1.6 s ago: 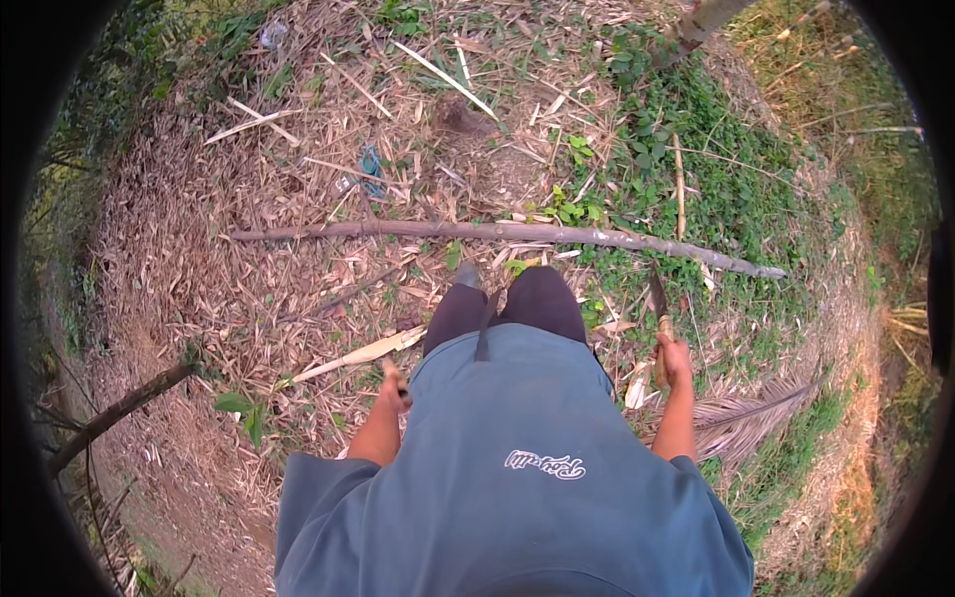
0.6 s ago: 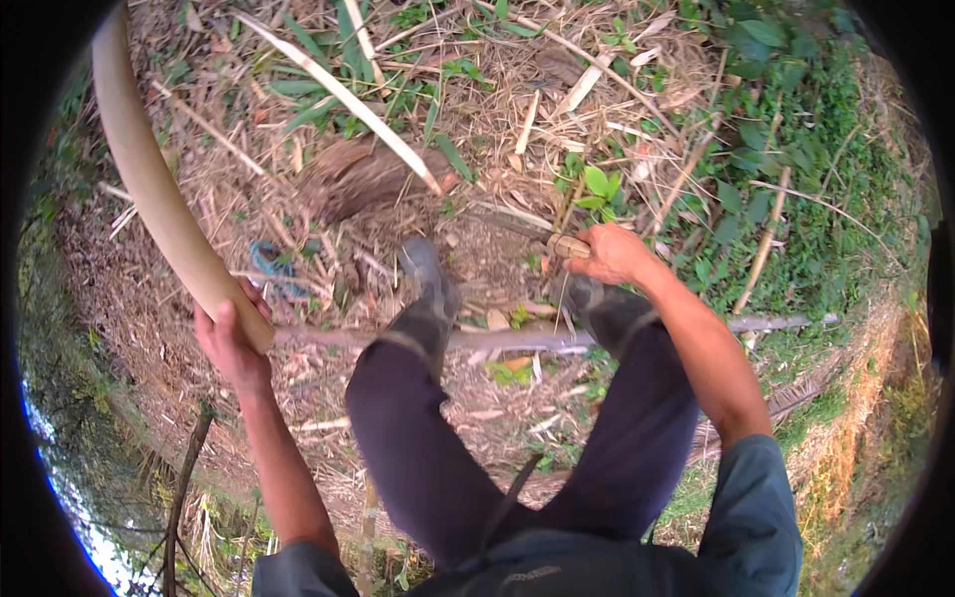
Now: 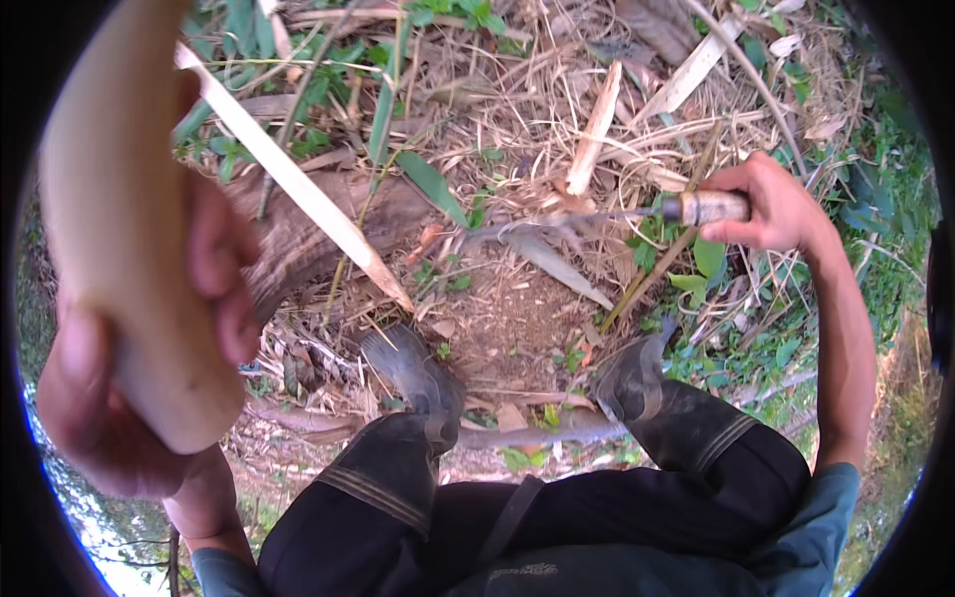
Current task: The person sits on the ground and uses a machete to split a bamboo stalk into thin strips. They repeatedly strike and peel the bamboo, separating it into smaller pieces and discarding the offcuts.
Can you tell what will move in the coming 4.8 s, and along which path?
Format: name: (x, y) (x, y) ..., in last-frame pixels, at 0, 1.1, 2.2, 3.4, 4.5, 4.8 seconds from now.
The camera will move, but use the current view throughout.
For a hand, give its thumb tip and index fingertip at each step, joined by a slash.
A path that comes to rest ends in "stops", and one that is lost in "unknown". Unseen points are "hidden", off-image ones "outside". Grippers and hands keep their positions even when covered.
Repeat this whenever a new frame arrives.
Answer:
machete with wooden handle: (634, 213) hidden outside outside (691, 583) (694, 582)
bamboo stalk section: (119, 194) (483, 479) (483, 477) (497, 506) (497, 506) (528, 498)
left hand: (89, 301)/(214, 111) (529, 401)/(456, 251) (573, 394)/(587, 290) unknown

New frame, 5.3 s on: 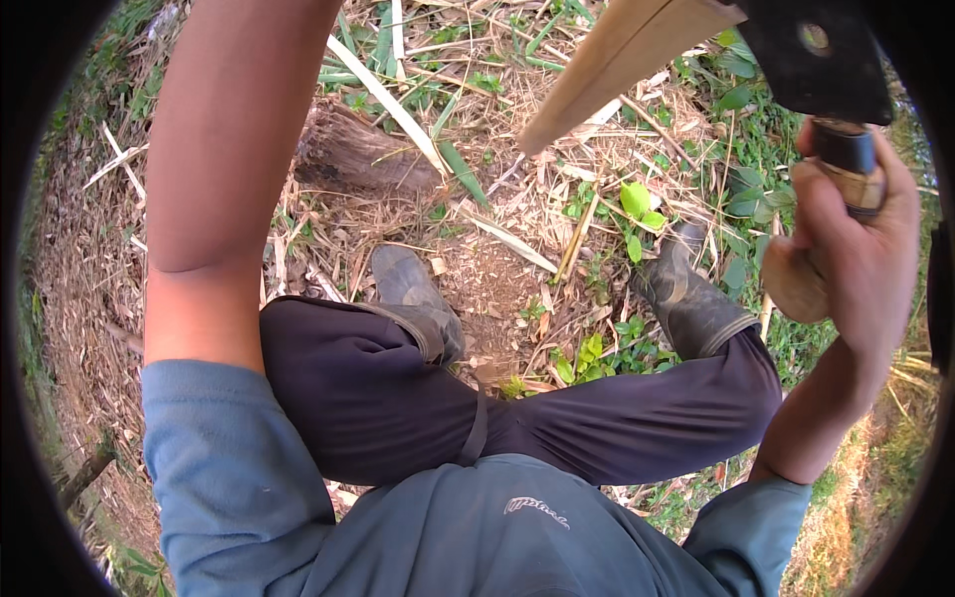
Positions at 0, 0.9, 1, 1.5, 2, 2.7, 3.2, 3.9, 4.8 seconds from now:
machete with wooden handle: (828, 90) (663, 127) (656, 126) (664, 120) (735, 114) (619, 121) (594, 138) (553, 175) (623, 147)
bamboo stalk section: (619, 60) (595, 140) (587, 137) (568, 148) (610, 88) (566, 123) (570, 120) (558, 114) (678, 76)
left hand: outside (587, 174)/(586, 120) (597, 172)/(591, 124) (550, 183)/(548, 133) (546, 148)/(558, 102) (381, 18)/(379, 20) (366, 15)/(367, 16) (367, 21)/(366, 24) (350, 23)/(346, 26)
right hand: (788, 174)/(786, 147) (661, 206)/(670, 199) (656, 205)/(666, 196) (649, 202)/(657, 198) (704, 176)/(706, 164) (617, 175)/(623, 167) (602, 188)/(618, 189) (558, 230)/(566, 218) (587, 190)/(603, 186)

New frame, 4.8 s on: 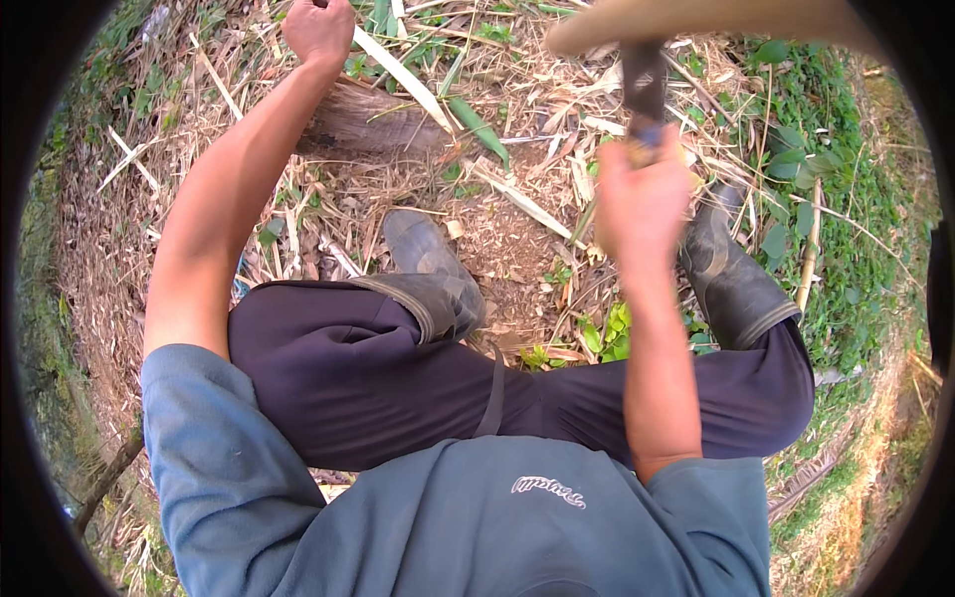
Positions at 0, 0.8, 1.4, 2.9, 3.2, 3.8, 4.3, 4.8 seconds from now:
machete with wooden handle: (645, 97) (542, 187) (544, 200) (562, 191) (536, 173) (546, 193) stops
bamboo stalk section: (701, 18) (560, 72) (550, 78) (503, 104) (482, 79) (489, 54) (517, 38) (499, 55)
left hand: outside outside outside (461, 10)/(431, 41) outside/(388, 19) outside outside outside
right hand: (605, 145)/(624, 141) (541, 242)/(555, 234) (538, 245)/(557, 232) (543, 229)/(545, 231) (525, 221)/(533, 218) (527, 222)/(526, 227) (527, 218)/(529, 226) (573, 166)/(579, 181)

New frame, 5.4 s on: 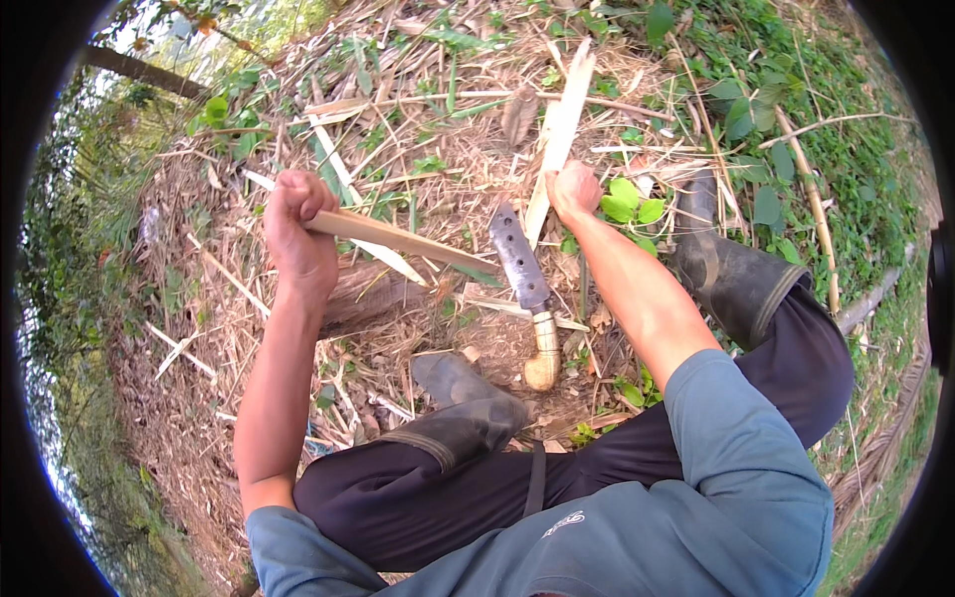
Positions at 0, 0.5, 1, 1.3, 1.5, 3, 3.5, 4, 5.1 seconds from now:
machete with wooden handle: (530, 288) (530, 288) (531, 287) (532, 278) (540, 244) (465, 219) (473, 228) (483, 240) (503, 227)
bamboo stalk section: (395, 239) (403, 244) (406, 237) (411, 228) (414, 230) (433, 265) (433, 265) (448, 253) (487, 219)
split bamboo half: (561, 142) (733, 61) (721, 107) stops
left hand: (300, 187)/(299, 190) (319, 179)/(319, 187) (354, 186)/(351, 160) (376, 169)/(377, 155) (385, 170)/(381, 155) (319, 162)/(288, 145) outside (412, 25)/(379, 5) (208, 155)/(281, 135)
right hand: (550, 171)/(563, 174) (734, 69)/(756, 83) (542, 338)/(578, 327) (542, 315)/(549, 315) (555, 287)/(561, 287) (514, 296)/(526, 244) (515, 290)/(529, 252) (512, 296)/(524, 258) (554, 288)/(565, 268)

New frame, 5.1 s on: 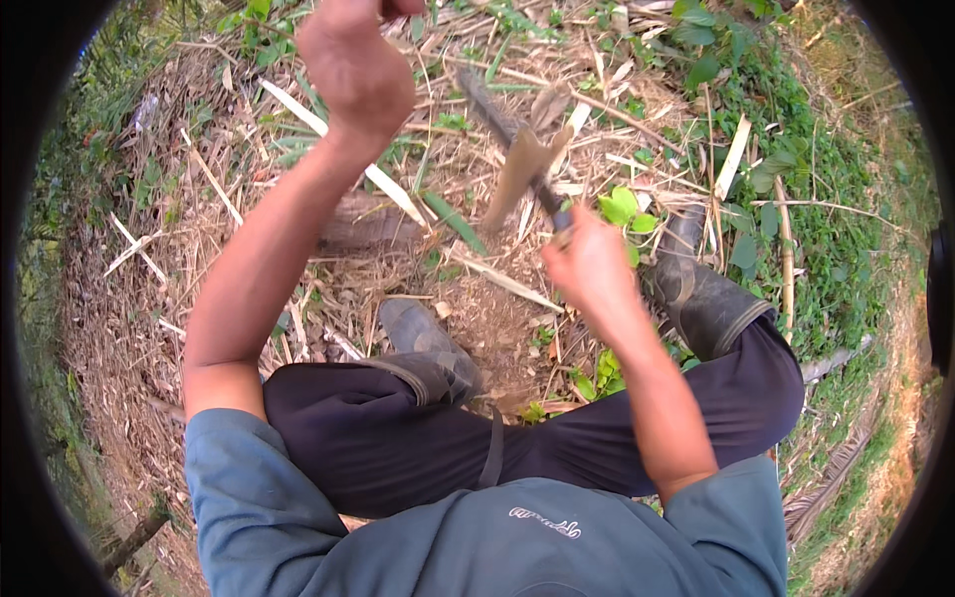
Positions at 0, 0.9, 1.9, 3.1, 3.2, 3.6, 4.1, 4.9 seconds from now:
machete with wooden handle: (537, 182) (525, 204) (508, 251) (558, 228) (569, 222) (662, 247) (653, 259) (654, 256)
bamboo stalk section: (515, 176) (547, 144) (594, 189) (594, 189) (594, 189) (594, 189) (611, 183) (574, 206)
narrow bamboo strip: hidden (503, 204) (498, 184) (388, 47) (369, 22) (451, 61) stops
left hand: outside/(415, 14) (554, 105)/(518, 111) (500, 90)/(476, 97) (197, 46)/(227, 33) (199, 60)/(221, 57) (497, 191)/(496, 179) (532, 208)/(526, 206) (527, 255)/(527, 260)
right hand: (561, 252)/(574, 238) (515, 255)/(518, 245) (515, 294)/(520, 292) (541, 260)/(543, 267) (551, 254)/(551, 263) (629, 258)/(626, 270) (624, 274)/(622, 284) (622, 272)/(619, 281)

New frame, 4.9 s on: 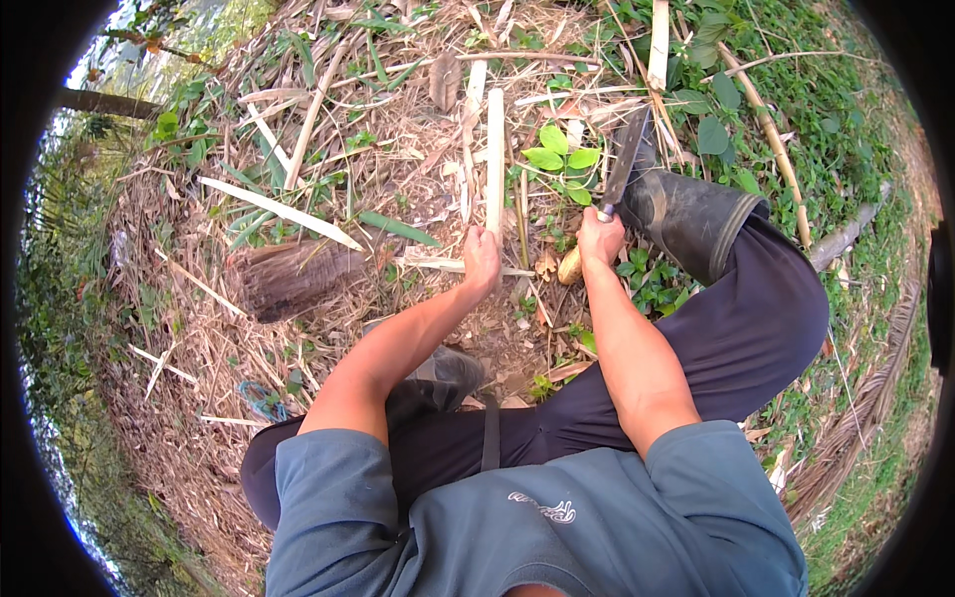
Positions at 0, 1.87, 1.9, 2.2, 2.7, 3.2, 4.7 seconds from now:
machete with wooden handle: (618, 179) (440, 135) (438, 136) (447, 141) (439, 128) (329, 135) (337, 141)
bamboo stalk section: (495, 167) (307, 200) (301, 207) (271, 210) (274, 203) (292, 219) (332, 215)
left hand: (484, 232)/(488, 236) (296, 143)/(306, 120) (292, 149)/(300, 126) (259, 164)/(262, 149) (269, 162)/(269, 144) (315, 176)/(313, 167) (370, 186)/(365, 182)
right hand: (589, 209)/(592, 218) (424, 208)/(438, 200) (423, 209)/(437, 202) (439, 208)/(450, 204) (443, 199)/(454, 196) (345, 206)/(381, 181) (376, 214)/(404, 192)

